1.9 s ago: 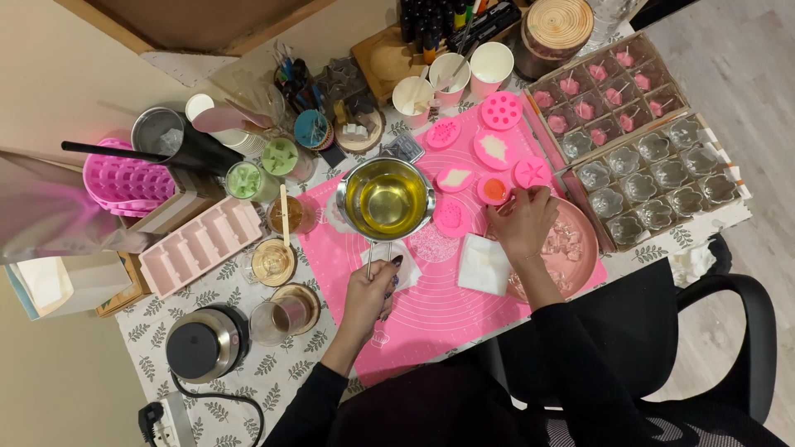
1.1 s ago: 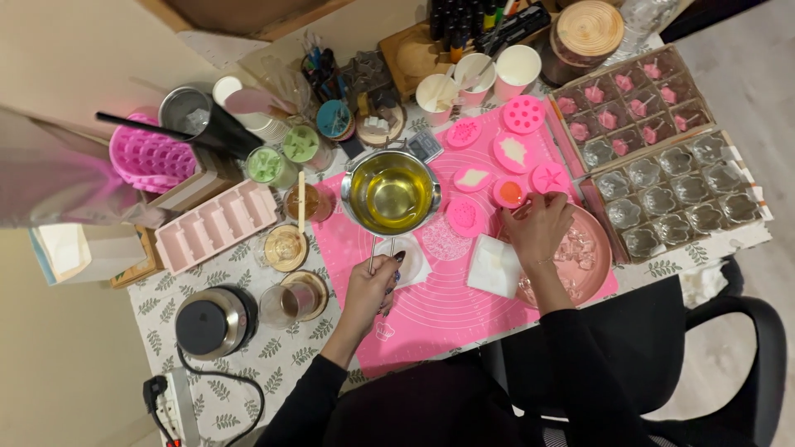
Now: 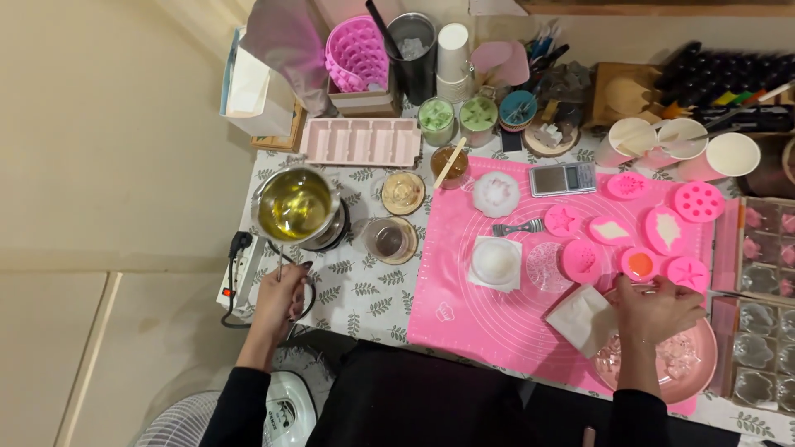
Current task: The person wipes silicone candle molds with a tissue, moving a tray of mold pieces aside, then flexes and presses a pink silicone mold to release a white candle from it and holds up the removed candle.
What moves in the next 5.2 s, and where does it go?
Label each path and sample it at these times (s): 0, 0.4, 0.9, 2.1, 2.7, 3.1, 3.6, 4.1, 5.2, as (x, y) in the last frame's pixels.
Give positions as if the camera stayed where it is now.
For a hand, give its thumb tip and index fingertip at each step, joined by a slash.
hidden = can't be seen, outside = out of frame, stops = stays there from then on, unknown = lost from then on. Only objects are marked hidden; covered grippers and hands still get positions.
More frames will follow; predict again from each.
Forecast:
steel melting pot with wire handle: (296, 206) (296, 209) (290, 201) (313, 197) stops
folded white tissue: (583, 320) (583, 320) (583, 320) (583, 320) (588, 336) (572, 376) (543, 364) (569, 348) (569, 348)
round pink plate of clear pieces: (660, 355) (660, 355) (660, 355) (660, 355) (638, 346) (640, 361) (646, 371) stops
left hand: (303, 270)/(301, 282) (305, 267)/(301, 281) (299, 261)/(300, 270) (573, 339)/(586, 306) (562, 325)/(558, 314) (552, 346)/(548, 351) (540, 341)/(539, 337) (572, 311)/(588, 288) (521, 335)/(552, 315)
right hand: (625, 284)/(654, 287) (624, 284)/(654, 289) (626, 285)/(656, 291) (685, 386)/(708, 389) (688, 405)/(686, 400) (679, 418)/(680, 409) (691, 426)/(693, 426) (673, 314)/(689, 303) (630, 278)/(679, 262)

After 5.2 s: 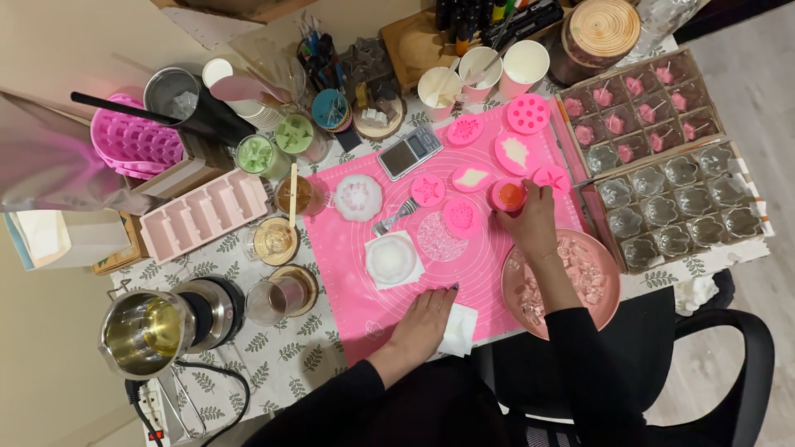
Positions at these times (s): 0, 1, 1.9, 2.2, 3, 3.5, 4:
folded white tissue: (457, 330) (459, 336) (462, 320) (491, 296) (589, 330) (597, 328) (614, 320)
small pink mold with orange wax: (509, 195) (510, 195) (510, 194) (510, 194) (521, 195) stops
left hand: (435, 322)/(450, 288) (448, 336)/(447, 316) (449, 324)/(452, 306) (471, 298)/(475, 290) (502, 212)/(535, 180) (507, 202)/(537, 179) (507, 206)/(539, 178)
right hand: (498, 214)/(526, 180) (499, 212)/(525, 178) (557, 218)/(569, 200) (544, 247)/(542, 232) (582, 335)/(580, 323) (584, 334)/(583, 325) (594, 323)/(586, 316)

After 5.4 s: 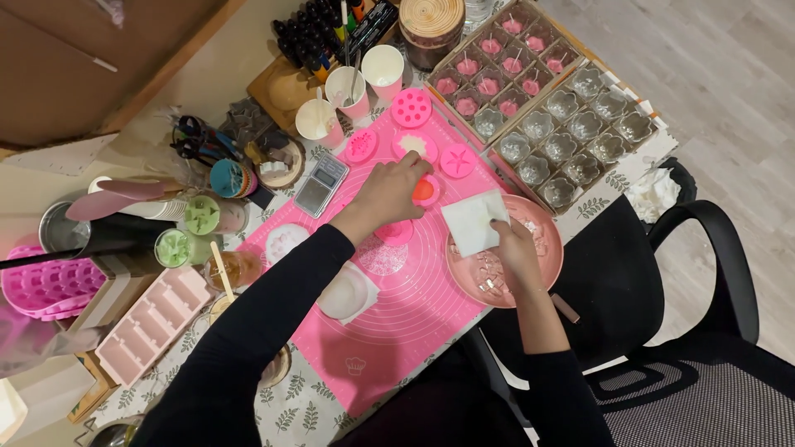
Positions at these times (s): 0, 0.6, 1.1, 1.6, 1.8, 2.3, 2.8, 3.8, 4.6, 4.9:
folded white tissue: (476, 222) (470, 218) (506, 238) (467, 228) (423, 213) (391, 265) (384, 267) (444, 303) (461, 268) (429, 246)
small pink mold with orange wax: (424, 190) (423, 202) stops
tall round pink silicone mold: (395, 232) (395, 232) (395, 232) (395, 232) (395, 232) (395, 232) (395, 232) hidden (387, 245) (400, 253)
left hand: (416, 214)/(427, 171) (413, 225)/(423, 182) (424, 223)/(427, 185) (370, 168)/(394, 159) (379, 180)/(398, 160) (354, 232)/(319, 202) (363, 288)/(303, 237) (410, 259)/(372, 210) (397, 265)/(353, 227) (407, 282)/(364, 233)
right hand: (496, 223)/(487, 218) (489, 217)/(479, 212) (530, 244)/(516, 241) (489, 233)/(478, 226) (438, 225)/(430, 203) (399, 250)/(392, 235) (398, 261)/(390, 246) (462, 295)/(463, 281) (480, 261)/(478, 248) (445, 247)/(437, 231)

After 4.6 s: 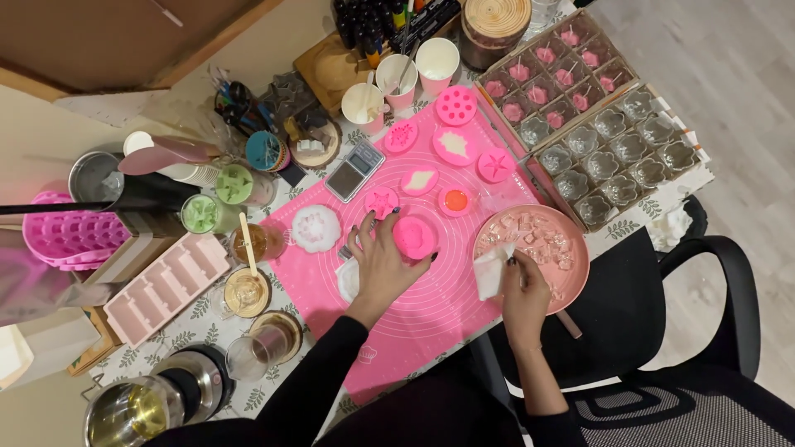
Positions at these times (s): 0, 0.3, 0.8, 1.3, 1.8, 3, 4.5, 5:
folded white tissue: (492, 271) (464, 243) (437, 250) (430, 293) (442, 291) (509, 278) (437, 317) (441, 304)
tall round pink silicone mold: (415, 236) (428, 247) (410, 278) (388, 335) (390, 347) (410, 277) stops
left hand: (430, 258)/(392, 214) (441, 276)/(405, 221) (422, 310)/(402, 245) (397, 372)/(379, 307) (400, 382)/(385, 318) (419, 303)/(400, 254) (396, 351)/(385, 327) (282, 355)/(318, 311)
right hand: (513, 266)/(512, 253) (481, 247)/(474, 230) (437, 263)/(423, 248) (417, 304)/(402, 299) (426, 322)/(414, 323) (522, 310)/(508, 297) (443, 326)/(433, 323) (439, 329)/(442, 318)

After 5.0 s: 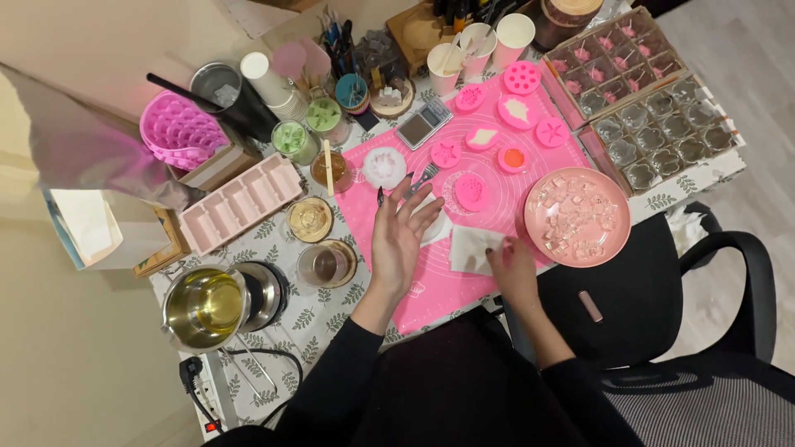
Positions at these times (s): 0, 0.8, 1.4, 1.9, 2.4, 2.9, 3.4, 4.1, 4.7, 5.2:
folded white tissue: (476, 251) (463, 253) (463, 253) (463, 253) (463, 253) (463, 253) (463, 253) (514, 245) (525, 200) (524, 184)
round pink plate of clear pieces: (576, 216) (576, 216) (576, 216) (576, 216) (576, 216) (576, 203) (672, 144) (668, 115) stops
tall round pink silicone mold: (471, 191) (471, 191) (463, 180) (439, 137) stops
left hand: (383, 199)/(410, 178) (407, 227)/(418, 209) (410, 213)/(395, 192) (418, 204)/(396, 182) (476, 197)/(459, 167) (458, 227)/(472, 201) (460, 226)/(462, 213) (516, 224)/(512, 212) (507, 189)/(500, 179) (519, 192)/(517, 164)
right hand: (492, 244)/(492, 240) (465, 237)/(457, 231) (450, 191)/(478, 167) (432, 155)/(457, 122) (571, 220)/(576, 213) (621, 230)/(617, 227) (702, 194)/(690, 195) (582, 208)/(574, 196) (559, 175)/(558, 176) (554, 159)/(559, 150)

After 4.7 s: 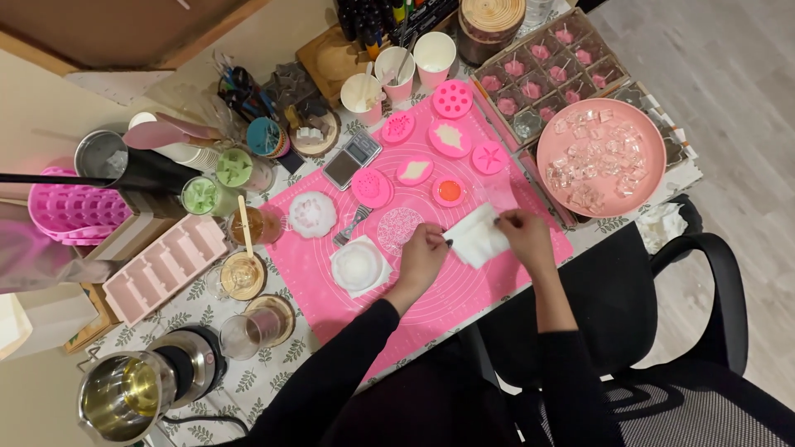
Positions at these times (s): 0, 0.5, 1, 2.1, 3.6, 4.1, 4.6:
folded white tissue: (477, 236) (472, 223) stops
left hand: (447, 243)/(440, 232) (454, 253)/(448, 225) (458, 250)/(454, 220) (467, 253)/(451, 219) (448, 235)/(442, 206) (403, 225)/(391, 189) (407, 223)/(394, 182)
right hand: (501, 221)/(501, 219) (493, 205)/(498, 195) (482, 213)/(477, 202) (480, 216)/(471, 200) (481, 220)/(486, 202) (479, 235)/(489, 214) (473, 253)/(480, 235)

